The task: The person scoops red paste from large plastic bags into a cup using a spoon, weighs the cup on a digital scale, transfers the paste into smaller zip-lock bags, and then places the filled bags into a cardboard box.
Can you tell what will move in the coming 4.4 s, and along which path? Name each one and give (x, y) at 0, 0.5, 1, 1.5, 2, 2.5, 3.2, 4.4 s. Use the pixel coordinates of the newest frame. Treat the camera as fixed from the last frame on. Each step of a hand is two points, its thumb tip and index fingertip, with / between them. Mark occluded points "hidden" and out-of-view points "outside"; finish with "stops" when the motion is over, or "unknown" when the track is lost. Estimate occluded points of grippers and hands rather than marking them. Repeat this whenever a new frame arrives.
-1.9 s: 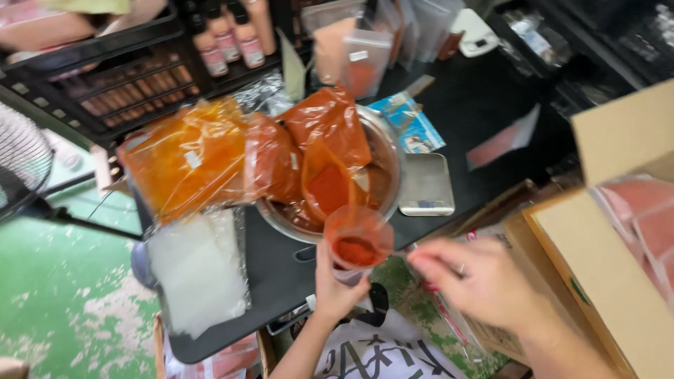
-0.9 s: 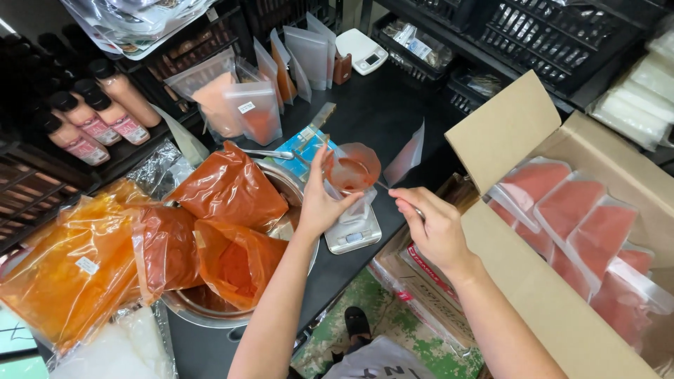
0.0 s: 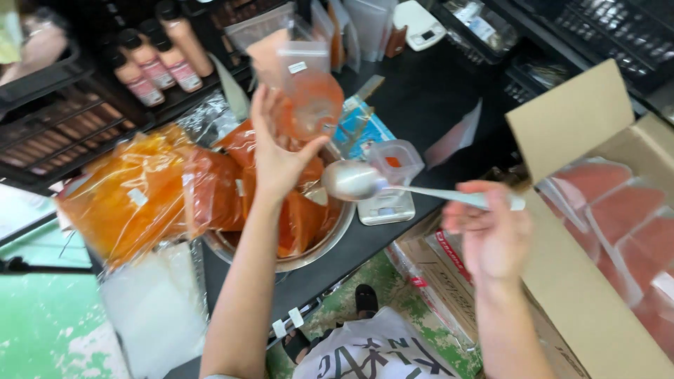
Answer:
translucent plastic funnel: (310, 107) (224, 162) (236, 157) (247, 152) (245, 152) (305, 116) (404, 131) (405, 137)
long metal spoon: (411, 189) (296, 233) (291, 235) (336, 200) (330, 208) (369, 194) (503, 160) (450, 152)
left hand: (329, 140)/(258, 85) (242, 195)/(155, 153) (253, 192)/(169, 147) (263, 189)/(183, 141) (260, 188)/(178, 140) (315, 157)/(258, 91) (408, 156)/(391, 97) (404, 167)/(392, 100)
right hand: (493, 191)/(464, 185) (297, 231)/(294, 226) (316, 233)/(303, 234) (371, 197)/(357, 195) (368, 200)/(354, 198) (418, 185)/(403, 183) (580, 157)/(556, 159) (468, 161)/(452, 156)

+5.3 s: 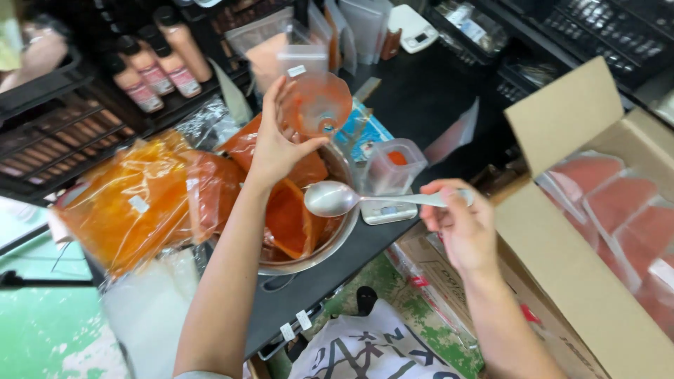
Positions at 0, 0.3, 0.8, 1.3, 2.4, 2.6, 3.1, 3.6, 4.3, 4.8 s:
translucent plastic funnel: (317, 105) (213, 168) (236, 245) (245, 240) stops
long metal spoon: (381, 198) (345, 215) (443, 183) (516, 184) (435, 158) (444, 161) (485, 168) (376, 198) (335, 218) (317, 227)
frosted zip-lock pouch: (392, 168) (392, 168) (392, 168) (398, 165) (415, 179) (415, 179) (405, 166) (415, 169) (393, 173) (388, 177)
left hand: (328, 141)/(279, 73) (239, 194)/(154, 145) (256, 276)/(192, 231) (409, 156)/(394, 177) (411, 163)/(399, 169) (410, 163)/(398, 168) (388, 146)/(383, 156) (336, 98)/(325, 122) (334, 174)/(338, 189) (386, 185)/(372, 169)
right hand: (445, 190)/(426, 187) (389, 211)/(372, 209) (498, 202)/(486, 192) (589, 198)/(572, 198) (456, 145)/(450, 159) (472, 152)/(461, 162) (539, 160)/(528, 169) (431, 185)/(422, 194) (404, 172)/(404, 146) (385, 171)/(385, 167)

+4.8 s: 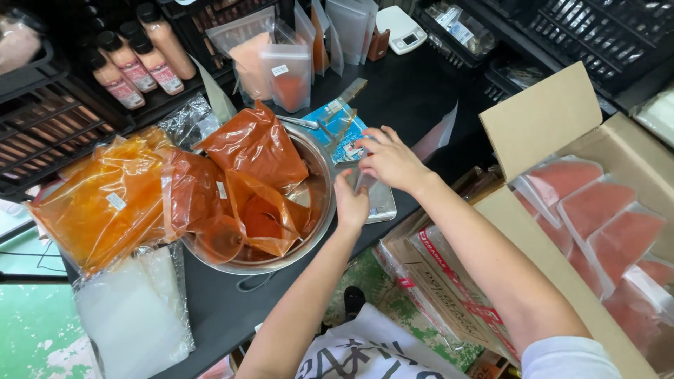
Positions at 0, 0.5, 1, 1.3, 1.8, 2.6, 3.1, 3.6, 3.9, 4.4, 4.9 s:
frosted zip-lock pouch: (365, 179) (385, 198) (380, 202) (382, 204) (423, 158) (420, 166) stops
frosted zip-lock pouch: hidden hidden hidden hidden hidden hidden (154, 325) (168, 315) (175, 309) (184, 308) (191, 301)
left hand: (364, 187)/(350, 171) (375, 169)/(381, 170) (359, 171)/(365, 170) (361, 173)/(362, 170) (378, 174)/(371, 166) (179, 264)/(166, 230) (164, 348)/(162, 339) (199, 330)/(201, 323) (210, 329)/(203, 328) (218, 329)/(198, 337) (213, 325)/(204, 318)
right hand: (362, 173)/(363, 169) (376, 165)/(377, 166) (403, 177)/(410, 185) (416, 186)/(424, 192) (447, 163)/(451, 168) (164, 256)/(165, 238) (180, 285)/(183, 277) (183, 323)/(188, 331) (187, 333)/(193, 330) (204, 321)/(199, 327) (218, 316)/(210, 323)

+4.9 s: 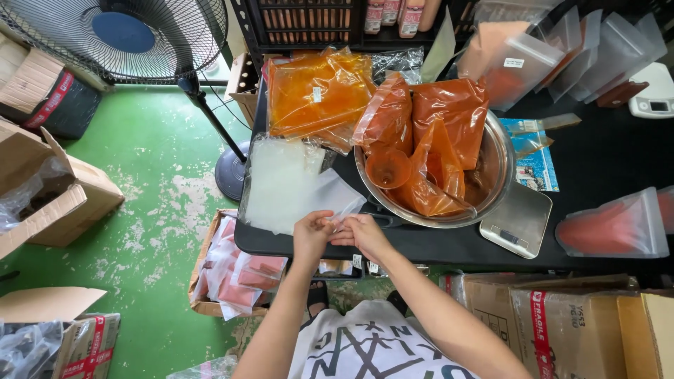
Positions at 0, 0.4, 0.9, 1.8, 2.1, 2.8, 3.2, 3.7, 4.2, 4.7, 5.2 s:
translucent plastic funnel: (388, 167) (388, 167) (388, 167) (388, 167) (388, 167) (388, 167) (388, 167) (388, 167) (388, 167) (407, 148) (381, 175)
frosted zip-lock pouch: (333, 198) (333, 193) (336, 180) (343, 184) (352, 171) (361, 180) (353, 178) (353, 173) (341, 169) (353, 197) (366, 207)
left hand: (337, 227)/(334, 217) (334, 213)/(336, 211) (328, 192)/(330, 191) (323, 187)/(323, 180) (303, 186)/(304, 182) (326, 197)/(331, 182) (307, 176)/(305, 173) (293, 167)/(303, 167) (345, 191)/(331, 141) (372, 215)/(330, 167) (389, 216)/(348, 165)
right hand: (343, 223)/(334, 224) (338, 207)/(333, 210) (340, 208)/(338, 210) (354, 197)/(364, 198) (379, 182)/(378, 153) (386, 188)/(382, 153) (380, 188)/(382, 156) (383, 186)/(387, 158) (379, 166)/(378, 161) (407, 176)/(402, 176) (457, 215)/(474, 191)

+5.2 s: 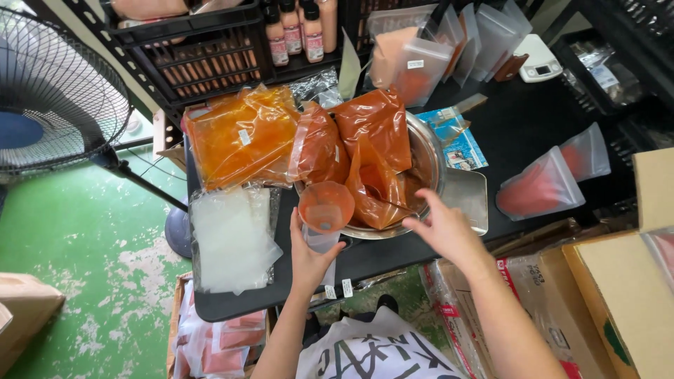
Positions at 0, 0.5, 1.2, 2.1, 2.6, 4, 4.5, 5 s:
translucent plastic funnel: (325, 207) (329, 210) (324, 208) (345, 207) (335, 221) (324, 222) (331, 217) (330, 213)
long metal spoon: (397, 206) (401, 188) (411, 194) (416, 178) (370, 216) (402, 198) (425, 189) (387, 187)
left hand: (345, 244)/(291, 206) (350, 246)/(297, 208) (347, 243)/(294, 208) (358, 242)/(312, 205) (349, 244)/(301, 216) (340, 246)/(293, 220) (343, 243)/(298, 216) (345, 241)/(298, 212)
right hand: (407, 224)/(415, 197) (398, 195)/(395, 189) (449, 188)/(442, 192) (465, 156)/(459, 163) (397, 225)/(387, 223) (438, 192)/(428, 198) (471, 181)/(462, 184) (437, 173)/(429, 178)

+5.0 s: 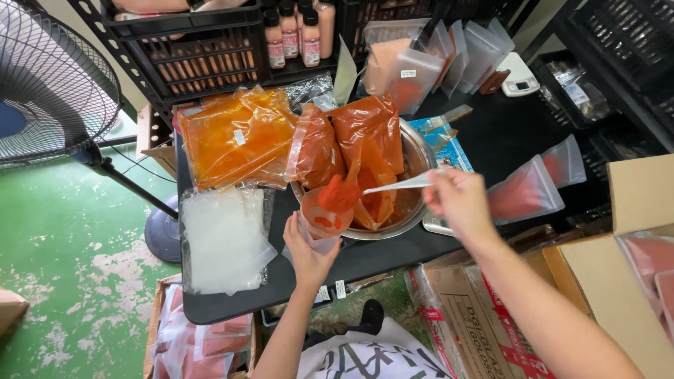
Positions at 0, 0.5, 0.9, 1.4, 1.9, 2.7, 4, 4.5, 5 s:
translucent plastic funnel: (326, 213) (318, 225) (317, 228) (318, 227) (317, 225) (322, 221) (325, 217) (314, 227) (314, 228)
long metal spoon: (385, 187) (364, 212) (363, 217) (380, 229) (377, 197) (413, 196) (399, 180) (355, 215) (356, 238)
frosted zip-lock pouch: (318, 241) (314, 255) (313, 258) (315, 258) (312, 256) (316, 250) (319, 246) (312, 256) (312, 257)
left hand: (339, 241)/(294, 211) (334, 248)/(285, 220) (334, 250)/(285, 221) (333, 250)/(286, 223) (334, 251)/(287, 220) (338, 249)/(292, 216) (340, 247)/(293, 214) (334, 252)/(284, 221) (332, 254)/(283, 223)
right hand: (433, 175)/(425, 180) (409, 201)/(395, 218) (408, 211)/(395, 223) (402, 246)/(397, 241) (378, 205)/(383, 209) (452, 190)/(444, 193) (451, 163)/(443, 167) (390, 210)/(377, 221) (380, 245)/(367, 241)

